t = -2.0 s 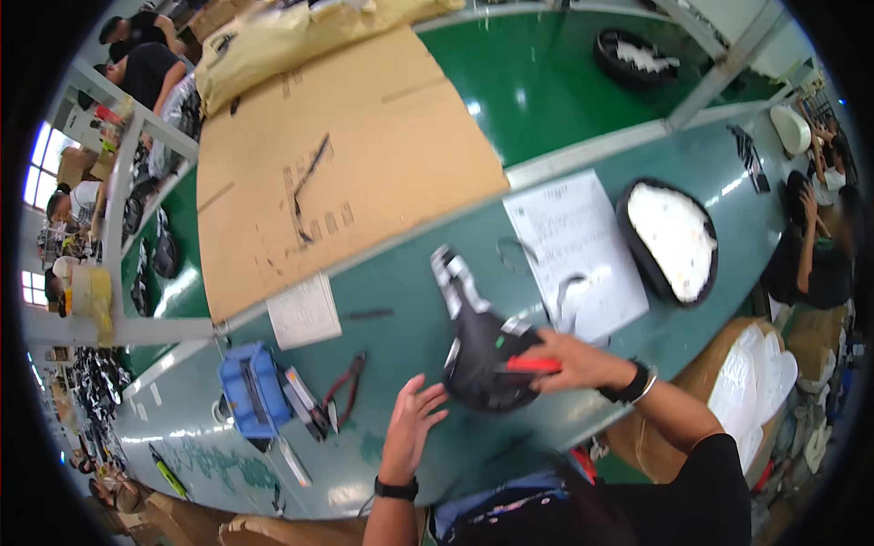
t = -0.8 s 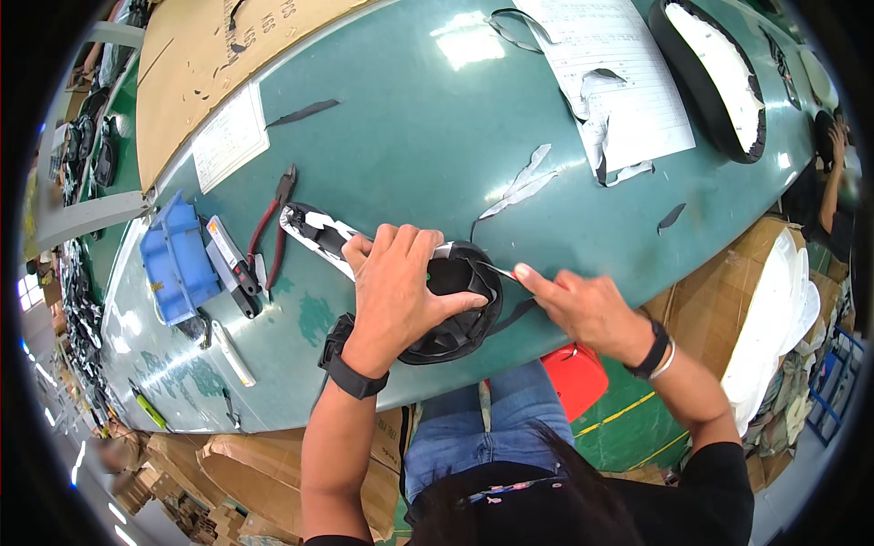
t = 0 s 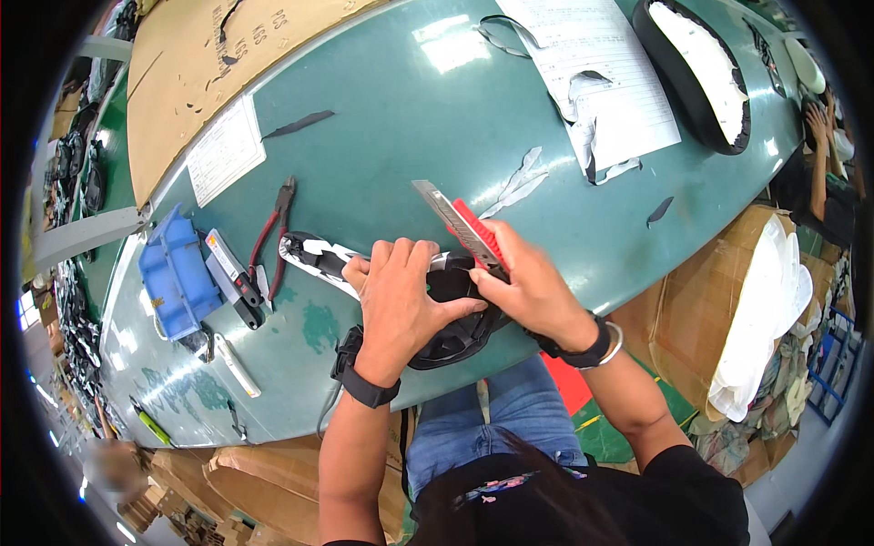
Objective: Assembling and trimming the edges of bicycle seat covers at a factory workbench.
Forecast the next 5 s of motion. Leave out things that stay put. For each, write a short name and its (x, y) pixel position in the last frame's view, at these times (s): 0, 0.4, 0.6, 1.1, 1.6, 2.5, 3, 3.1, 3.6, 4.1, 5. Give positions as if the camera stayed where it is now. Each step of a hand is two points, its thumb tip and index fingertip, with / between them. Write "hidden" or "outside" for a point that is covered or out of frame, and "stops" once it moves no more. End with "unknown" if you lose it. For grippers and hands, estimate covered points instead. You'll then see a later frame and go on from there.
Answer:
narrow black-and-white bicycle saddle: (403, 293) (391, 293) (386, 301) (379, 301) (386, 305) (392, 286) (399, 324) (402, 326) (452, 305) (188, 172) (120, 144)
red utility knife: (471, 235) (500, 259) (553, 274) (515, 282) (513, 323) (495, 322) (490, 396) (504, 392) (529, 224) (672, 105) outside
left hand: (469, 301)/(431, 257) (474, 298)/(480, 278) (461, 312)/(470, 295) (463, 321)/(467, 308) (469, 296)/(470, 288) (406, 284)/(386, 258) (420, 342)/(382, 325) (419, 350)/(384, 338) (454, 357)/(419, 345) (147, 144)/(166, 147) (231, 167)/(239, 170)
right hand: (477, 272)/(471, 222) (495, 296)/(499, 244) (540, 295)/(552, 242) (535, 297)/(498, 272) (520, 351)/(519, 304) (502, 352)/(509, 301) (488, 415)/(500, 373) (493, 410)/(509, 370) (543, 253)/(567, 210) (665, 138)/(665, 101) outside

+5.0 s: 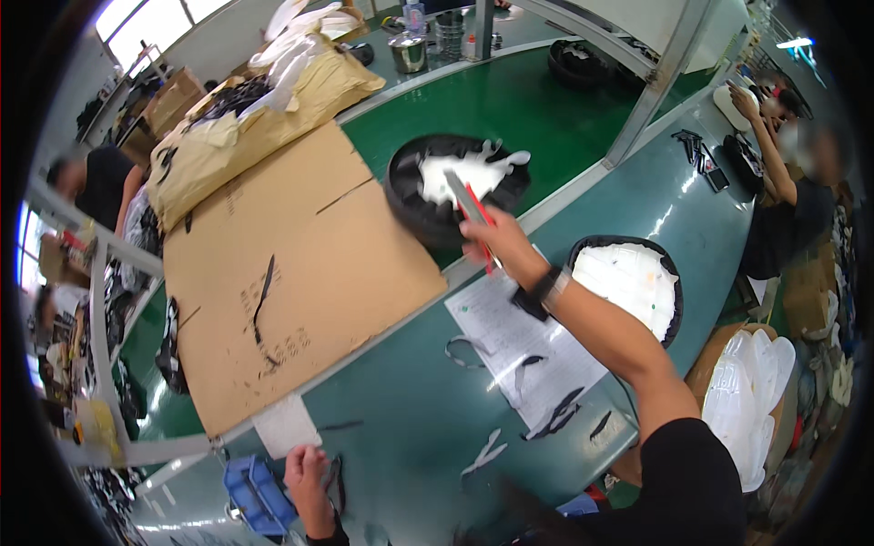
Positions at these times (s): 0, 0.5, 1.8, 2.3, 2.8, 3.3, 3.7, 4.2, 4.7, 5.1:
red utility knife: (474, 214) (517, 496) outside outside outside outside outside (555, 502) (509, 479) (530, 479)
red-handled cutting pliers: (336, 480) (336, 480) outside outside outside (312, 524) (336, 526) (344, 522) stops
wide black seat with white underside: (455, 186) (453, 531) (457, 525) (457, 525) (457, 525) (457, 525) (457, 525) (463, 519) (463, 506) (463, 512)
left hand: (309, 448)/(311, 445) (412, 519)/(394, 509) outside outside outside outside outside (480, 509)/(470, 504) (480, 486)/(474, 490) (487, 496)/(481, 494)
right hand: (466, 228)/(468, 221) (518, 510)/(518, 492) outside outside outside outside/(317, 540) outside/(346, 536) (545, 523)/(552, 492) (534, 483)/(497, 480) (552, 485)/(518, 478)

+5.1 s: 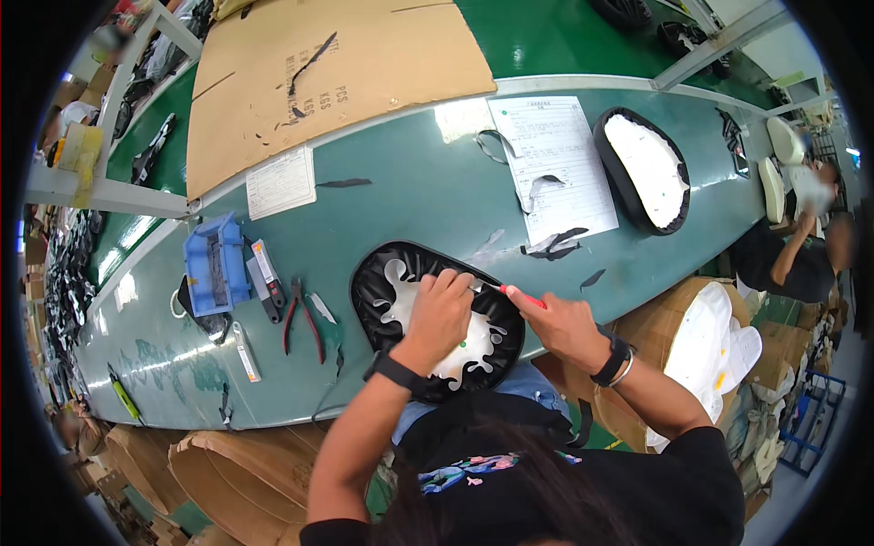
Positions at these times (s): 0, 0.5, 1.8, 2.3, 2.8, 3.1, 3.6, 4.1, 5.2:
red utility knife: (520, 296) (536, 327) (505, 334) (453, 392) (519, 270) (500, 262) (518, 296) (543, 315) (538, 340)
wide black seat with white underside: (437, 321) (436, 325) (408, 307) (411, 298) (430, 322) (452, 340) (458, 333) (459, 323) (463, 317)
left hand: (470, 304)/(465, 298) (476, 319)/(454, 311) (484, 312)/(476, 308) (468, 264)/(463, 279) (370, 275)/(362, 264) (465, 290)/(454, 277) (468, 305)/(448, 301) (458, 332)/(436, 316) (504, 292)/(488, 288)
right hand: (538, 316)/(510, 288) (542, 348)/(524, 313) (502, 362)/(516, 327) (442, 413)/(473, 386) (497, 291)/(528, 265) (495, 287)/(509, 250) (541, 319)/(496, 287) (549, 338)/(520, 291) (535, 368)/(548, 324)

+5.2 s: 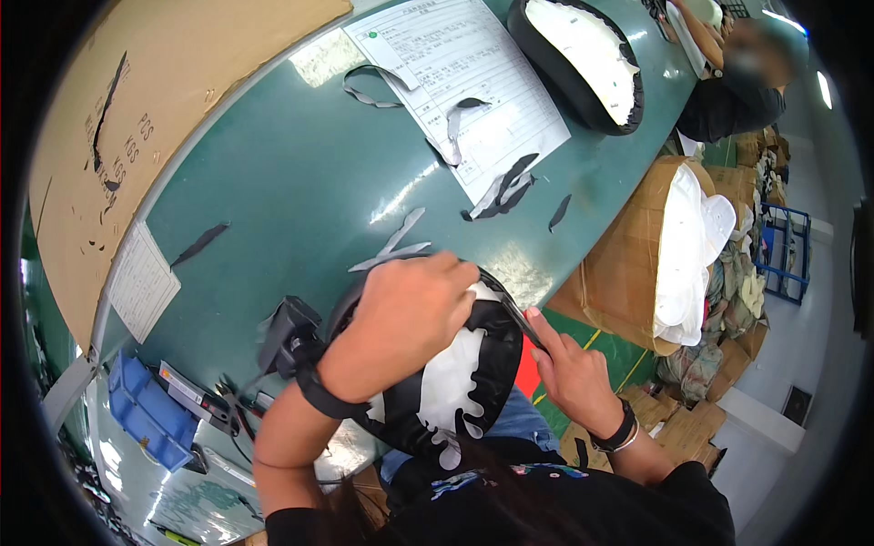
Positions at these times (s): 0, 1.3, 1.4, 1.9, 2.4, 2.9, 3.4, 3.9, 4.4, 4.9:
red utility knife: (526, 325) (397, 318) (481, 335) (528, 356) (508, 336) (514, 364) (453, 314) (480, 373) (477, 408) (486, 429)
wide black seat with white underside: (430, 358) (402, 411) (400, 408) (412, 418) (403, 407) (414, 426) (390, 403) (387, 419) (370, 443) (379, 460)
left hand: (468, 303)/(443, 307) (449, 376)/(429, 363) (456, 371)/(439, 366) (454, 407)/(441, 410) (472, 333)/(460, 335) (438, 342)/(415, 364) (409, 326)/(389, 326) (441, 323)/(414, 334) (439, 365)/(434, 355) (301, 366)/(372, 356)
right hand: (534, 356)/(532, 305) (410, 357)/(381, 299) (501, 354)/(477, 317) (541, 376)/(511, 356) (521, 354)/(507, 321) (520, 379)/(516, 346) (481, 334)/(455, 297) (485, 404)/(486, 357) (472, 438)/(489, 393) (488, 454)/(498, 418)

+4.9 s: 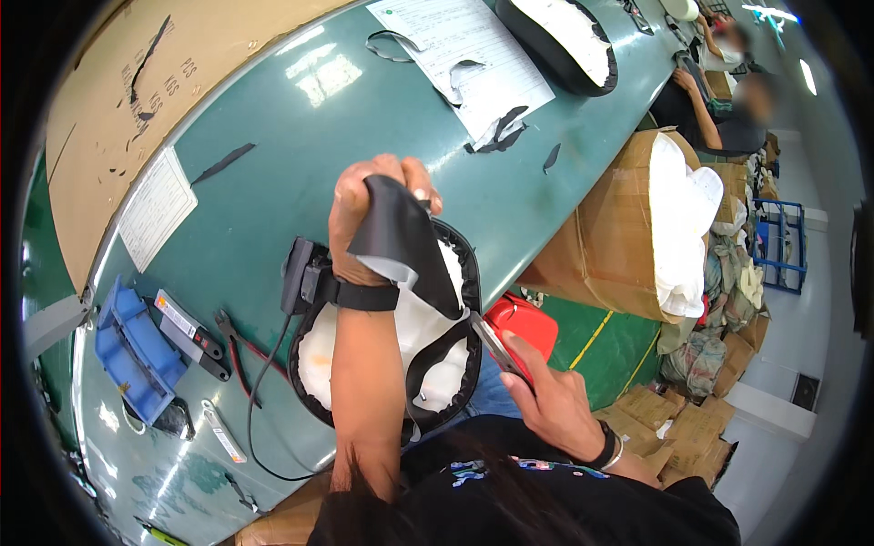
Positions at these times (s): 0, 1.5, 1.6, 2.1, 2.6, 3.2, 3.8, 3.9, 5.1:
red utility knife: (503, 351) (473, 160) (385, 280) (350, 383) outside outside (517, 280) (502, 240) (482, 270)
wide black seat with white underside: (389, 334) (330, 279) (312, 412) (384, 536) hidden hidden hidden hidden hidden
wide black seat with white underside: hidden outside outside outside outside outside (384, 327) (395, 346) (403, 353)
left hand: (325, 189)/(390, 210) (393, 460)/(337, 453) (374, 488)/(335, 463) (381, 516)/(377, 526) (319, 462)/(313, 458) (310, 372)/(304, 370) (340, 377)/(314, 349) (359, 397)/(327, 371) (439, 308)/(431, 306)
right hand: (507, 382)/(514, 335) (421, 208)/(407, 167) (355, 328)/(331, 275) (336, 402)/(339, 388) outside outside (513, 306)/(497, 293) (492, 267)/(479, 251) (517, 286)/(468, 260)

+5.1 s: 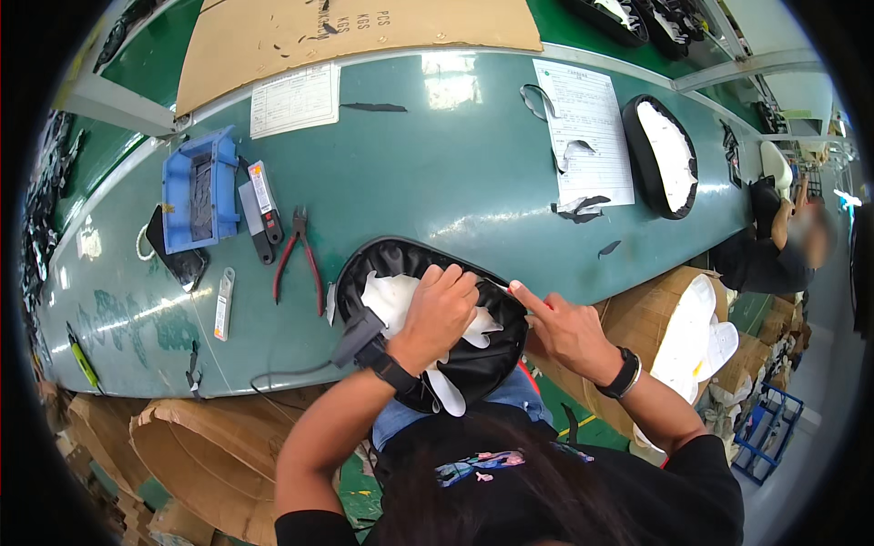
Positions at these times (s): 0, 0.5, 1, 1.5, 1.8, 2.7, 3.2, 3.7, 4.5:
red utility knife: (520, 296) (541, 328) (525, 318) (527, 326) (522, 337) (506, 198) (501, 226) (531, 261) (550, 353)
wide black seat with white underside: (430, 324) (434, 321) (429, 308) (438, 293) (430, 293) (469, 303) (455, 299) (463, 290) (469, 313)
left hand: (472, 308)/(468, 303) (475, 316)/(446, 318) (493, 265)/(481, 269) (494, 217)/(486, 224) (514, 303)/(497, 296) (378, 275)/(368, 282) (458, 268)/(444, 266) (447, 303)/(416, 307) (295, 266)/(290, 249)
right hand: (538, 323)/(515, 282) (543, 345)/(523, 308) (532, 341)/(532, 298) (522, 353)/(540, 314) (511, 358)/(534, 321) (489, 239)/(512, 180) (502, 246)/(497, 195) (553, 277)/(505, 250) (553, 374)/(551, 337)

